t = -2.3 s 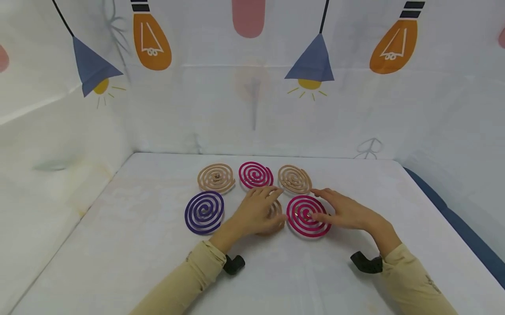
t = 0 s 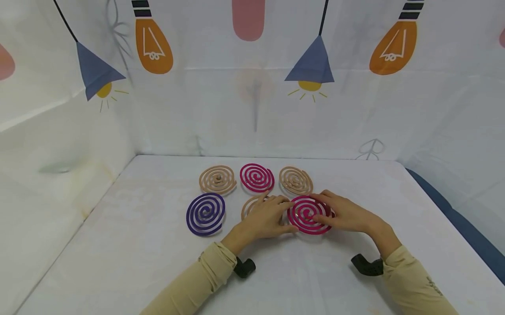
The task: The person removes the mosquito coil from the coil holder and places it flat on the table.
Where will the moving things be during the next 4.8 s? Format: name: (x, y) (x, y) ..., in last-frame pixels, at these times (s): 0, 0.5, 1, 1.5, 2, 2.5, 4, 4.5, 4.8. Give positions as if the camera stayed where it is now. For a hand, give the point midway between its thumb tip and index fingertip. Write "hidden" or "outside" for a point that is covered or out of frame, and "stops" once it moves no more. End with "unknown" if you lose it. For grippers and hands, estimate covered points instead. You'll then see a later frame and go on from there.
magenta mosquito coil: (309, 215) (309, 211) (313, 205) (312, 200) (311, 187) (317, 187) (330, 193) (333, 197) (333, 200)
left hand: (298, 219) (298, 215) (301, 208) (300, 193) (296, 179) (302, 179) (319, 190) (322, 194) (323, 200)
right hand: (312, 210) (313, 206) (319, 194) (321, 188) (324, 177) (330, 177) (342, 182) (344, 186) (344, 190)

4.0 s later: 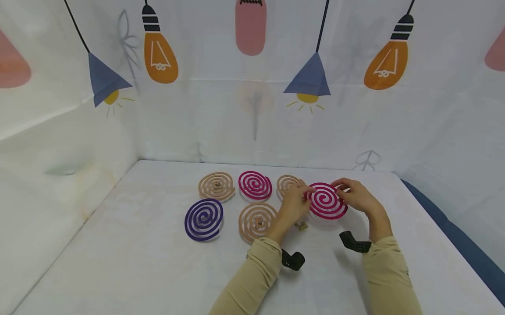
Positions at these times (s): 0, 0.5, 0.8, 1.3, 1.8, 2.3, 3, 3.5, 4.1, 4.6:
magenta mosquito coil: (326, 200) (328, 204) (328, 208) (333, 212) (331, 217) stops
left hand: (315, 197) (318, 202) (319, 207) (325, 214) (325, 217) (324, 219) (329, 210) (318, 201) (294, 198) (274, 199)
right hand: (338, 190) (340, 195) (339, 199) (341, 203) (342, 208) (342, 208) (338, 200) (323, 191) (310, 193) (299, 198)

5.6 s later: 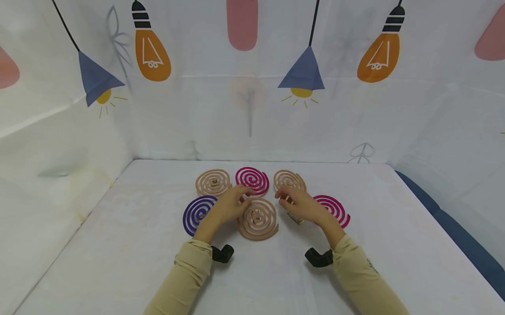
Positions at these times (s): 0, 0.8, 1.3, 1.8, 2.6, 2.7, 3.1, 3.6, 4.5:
tan mosquito coil: (257, 219) (257, 218) (257, 219) (258, 219) (259, 218) (259, 218) (260, 216) (262, 215) (267, 213)

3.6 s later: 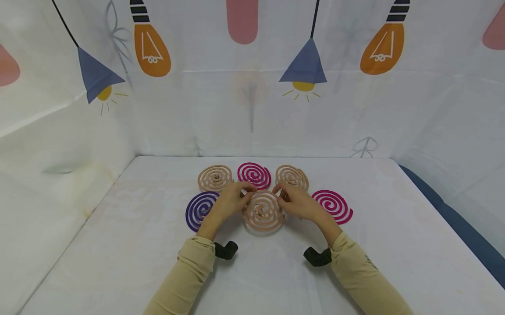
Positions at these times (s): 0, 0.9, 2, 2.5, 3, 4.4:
tan mosquito coil: (264, 211) (269, 209) (276, 201) (280, 200) (287, 199) (317, 192)
left hand: (256, 194) (258, 195) (262, 191) (267, 190) (274, 188) (302, 182)
right hand: (277, 199) (281, 195) (287, 186) (293, 186) (299, 186) (330, 180)

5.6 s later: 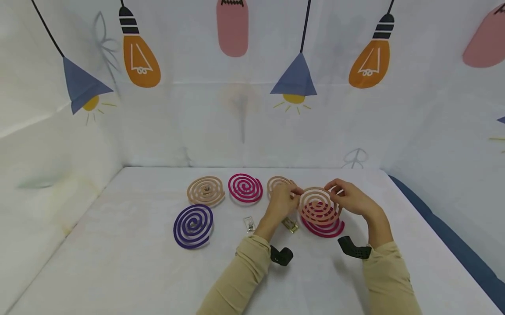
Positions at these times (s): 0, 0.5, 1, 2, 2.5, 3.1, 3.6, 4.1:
tan mosquito coil: (320, 206) (322, 211) (323, 215) stops
left hand: (303, 196) (309, 201) (312, 208) (315, 212) (313, 218) stops
right hand: (330, 194) (333, 198) (334, 202) (334, 207) stops

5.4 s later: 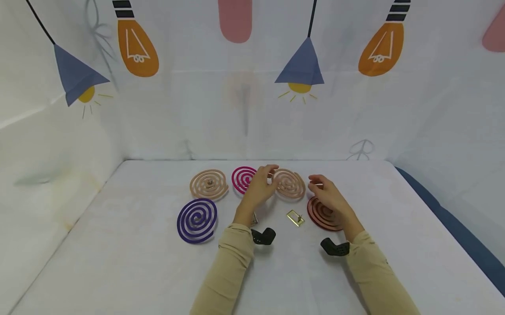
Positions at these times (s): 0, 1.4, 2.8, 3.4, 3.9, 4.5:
tan mosquito coil: (288, 185) (287, 184) (290, 180) (298, 184) (306, 190) (311, 195)
left hand: (278, 173) (275, 181) (278, 175) (286, 180) (291, 186) (295, 192)

